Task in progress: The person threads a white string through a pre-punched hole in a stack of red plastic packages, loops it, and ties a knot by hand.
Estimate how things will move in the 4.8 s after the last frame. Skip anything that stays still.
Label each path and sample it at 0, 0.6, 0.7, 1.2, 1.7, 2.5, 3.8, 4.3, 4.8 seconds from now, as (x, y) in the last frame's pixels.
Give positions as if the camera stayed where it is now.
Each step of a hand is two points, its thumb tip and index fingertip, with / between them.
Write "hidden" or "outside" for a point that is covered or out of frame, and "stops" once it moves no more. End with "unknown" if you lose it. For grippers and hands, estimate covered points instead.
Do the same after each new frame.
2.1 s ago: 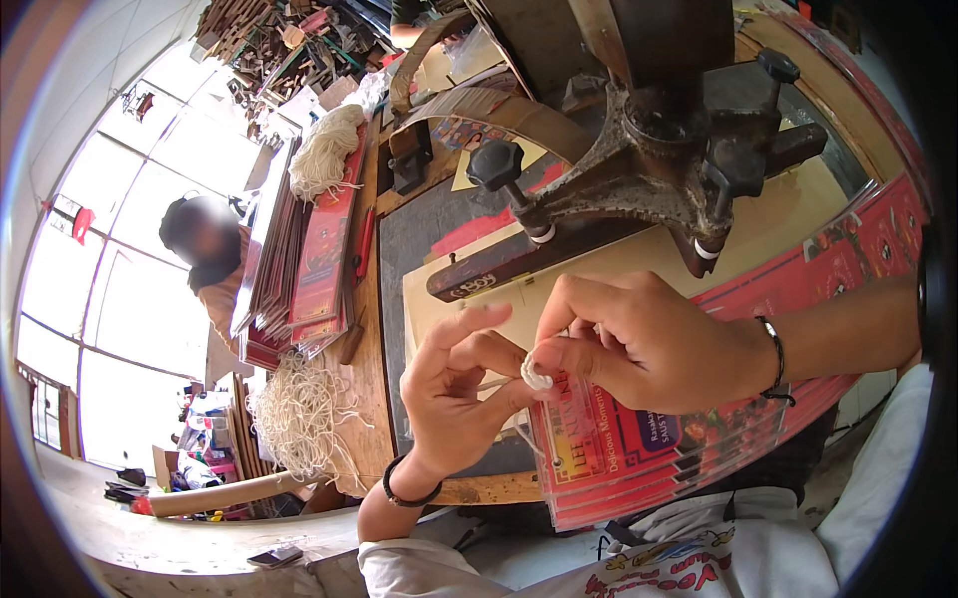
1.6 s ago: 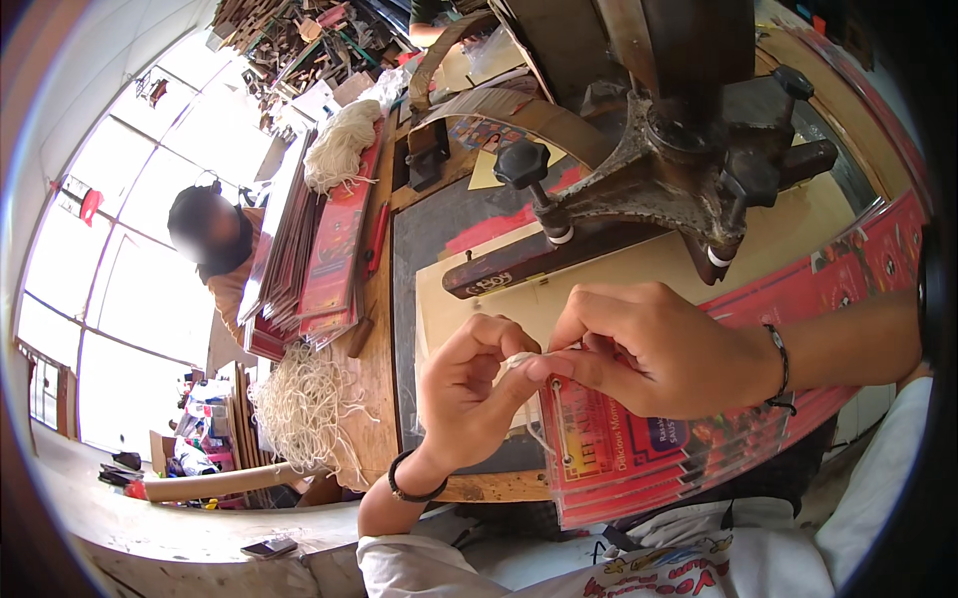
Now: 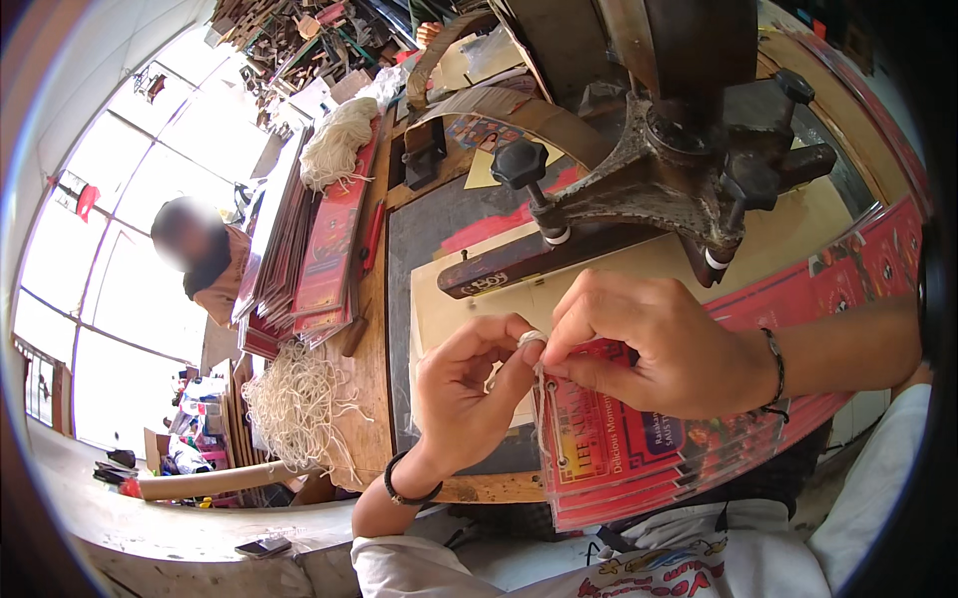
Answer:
white string: (531, 345) (544, 358) (545, 358) (532, 352) (533, 353) (555, 363) (555, 371) (551, 383) (552, 389)
left hand: (532, 356)/(532, 334) (537, 366)/(540, 342) (536, 364)/(541, 343) (531, 355)/(529, 336) (531, 360)/(521, 336) (548, 366)/(541, 350) (541, 377)/(549, 332) (535, 372)/(541, 349) (536, 373)/(543, 355)
right hand: (566, 365)/(563, 350) (562, 364)/(564, 332) (565, 366)/(565, 336) (559, 367)/(556, 332) (556, 363)/(554, 329) (563, 367)/(575, 343) (571, 368)/(572, 359) (571, 372)/(569, 365) (570, 373)/(570, 370)

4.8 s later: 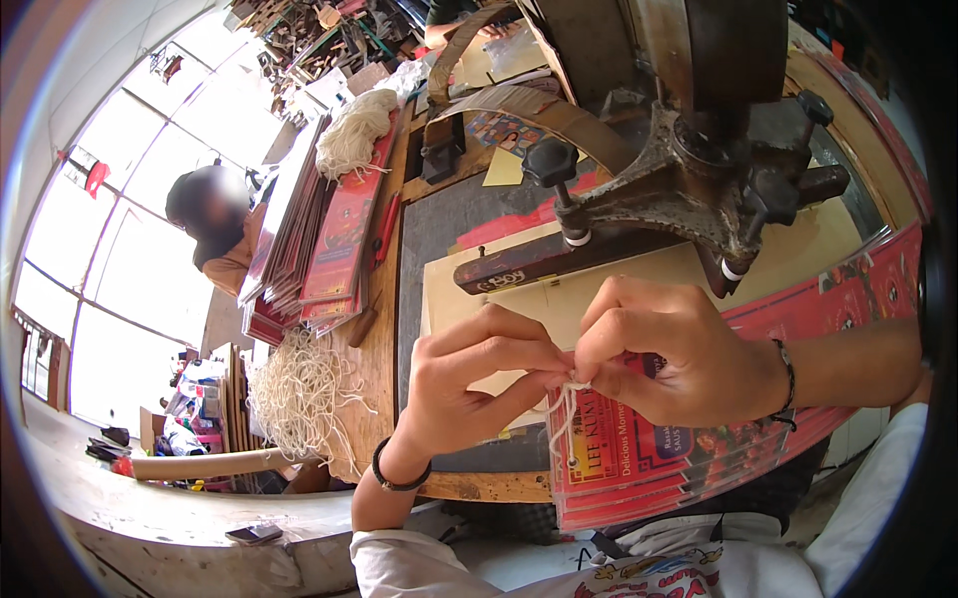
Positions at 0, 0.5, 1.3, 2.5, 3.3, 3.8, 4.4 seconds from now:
white string: (569, 389) (556, 379) (573, 383) (556, 367) stops
left hand: (551, 372)/(562, 354) (540, 359)/(534, 340) (555, 356)/(557, 351) (542, 351)/(543, 339) (540, 346)/(533, 340) (539, 333)/(539, 330) (555, 358)/(549, 349)
right hand: (588, 373)/(589, 370) (590, 384)/(585, 370) (572, 397)/(572, 367) stops

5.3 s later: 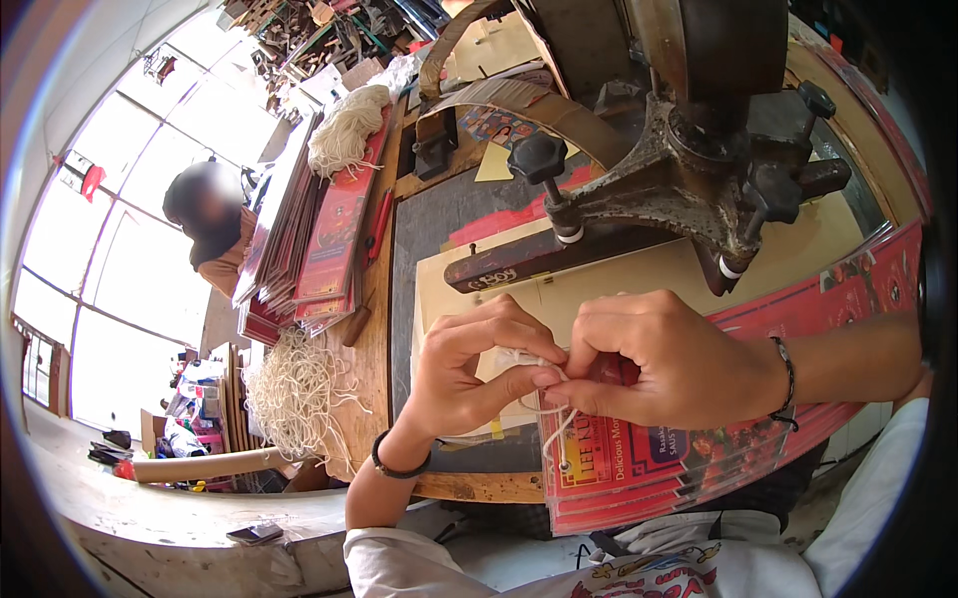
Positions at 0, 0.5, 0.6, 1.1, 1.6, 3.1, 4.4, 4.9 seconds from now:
white string: (551, 377) (544, 380) (547, 379) (560, 385) (555, 382) (548, 366) (519, 406) (516, 407)
left hand: (554, 379)/(553, 355) (549, 405)/(556, 359) (553, 403)/(558, 362) (548, 390)/(546, 370) (546, 393)/(536, 369) (535, 375)/(527, 350) (538, 338)/(516, 356) (537, 331)/(523, 354)
right hand: (559, 397)/(596, 376) (565, 403)/(594, 378) (567, 404)/(595, 379) (567, 403)/(594, 378) (566, 397)/(570, 370) (564, 372)/(567, 355) (872, 381)/(872, 249) (877, 378)/(879, 247)

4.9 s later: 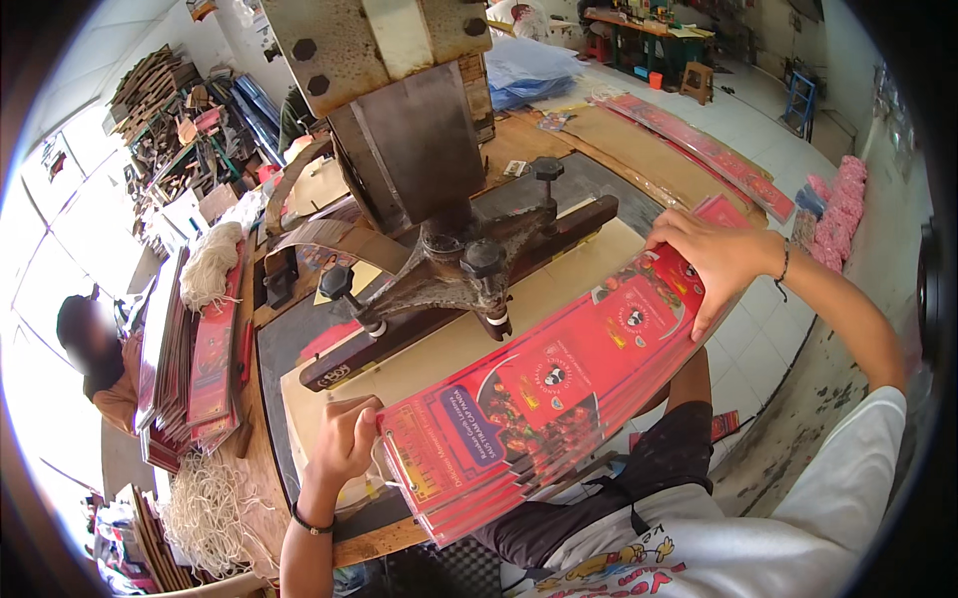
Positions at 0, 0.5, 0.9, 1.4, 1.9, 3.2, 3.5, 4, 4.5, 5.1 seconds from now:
red plastic package: (590, 341) (662, 292) (778, 82) (721, 115) (705, 135) (698, 145) (698, 144) (700, 145) (706, 147) (675, 143)
white string: (377, 466) (384, 410) outside (608, 78) (606, 92) hidden hidden hidden hidden hidden
left hand: (371, 404)/(372, 427) (357, 424)/(378, 425) (356, 424)/(365, 425) (342, 400)/(360, 430) (342, 398)/(357, 434) (343, 391)/(354, 428) (342, 389)/(355, 428) (340, 390)/(350, 430) (343, 388)/(355, 428) (343, 389)/(348, 418)
right hand: (701, 335)/(655, 243) (799, 295)/(805, 187) (853, 228)/(871, 169) (730, 134)/(748, 126) (709, 150)/(727, 148) (738, 201)/(737, 164) (742, 201)/(742, 166) (746, 200)/(744, 165) (768, 223)/(768, 177) (652, 350)/(643, 346)

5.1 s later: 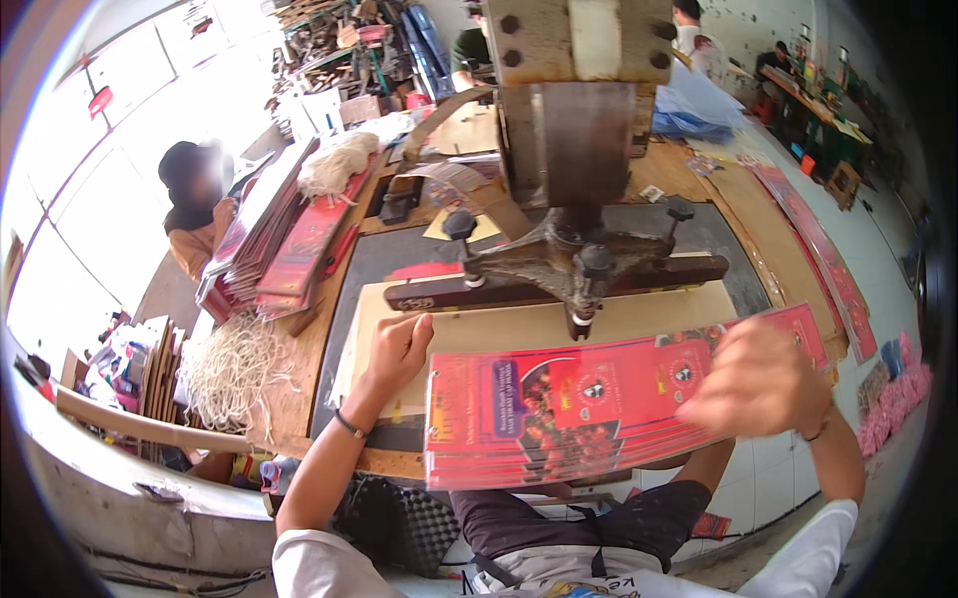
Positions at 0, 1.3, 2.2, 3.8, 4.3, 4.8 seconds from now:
left hand: (428, 315)/(417, 341) (276, 336)/(263, 324) (350, 261)/(346, 246) (447, 343)/(427, 352) (207, 293)/(213, 295) (347, 326)/(352, 305)
right hand: (704, 415)/(699, 407) (492, 447)/(510, 430) (482, 425)/(486, 411) unknown

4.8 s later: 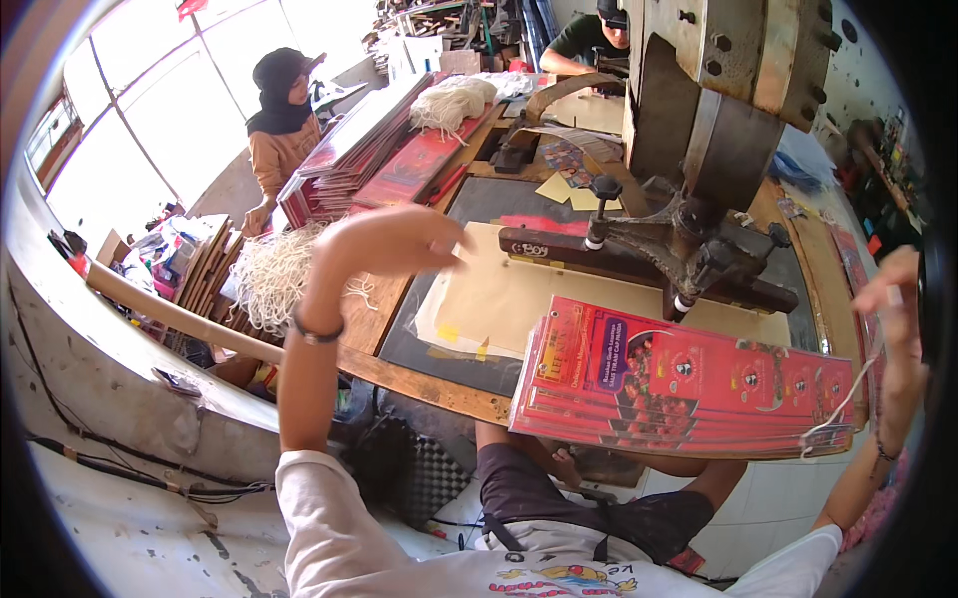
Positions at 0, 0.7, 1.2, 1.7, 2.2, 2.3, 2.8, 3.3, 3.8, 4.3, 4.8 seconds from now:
white string: hidden (627, 396) (609, 394) (605, 388) (605, 389) (604, 387) (587, 373) (587, 388) stops
left hand: (436, 261)/(442, 244) (550, 338)/(527, 311) (522, 353)/(532, 326) (524, 359)/(550, 341) (525, 361)/(554, 343) (527, 357)/(556, 342) (537, 357)/(558, 347) (526, 352)/(549, 346) stops

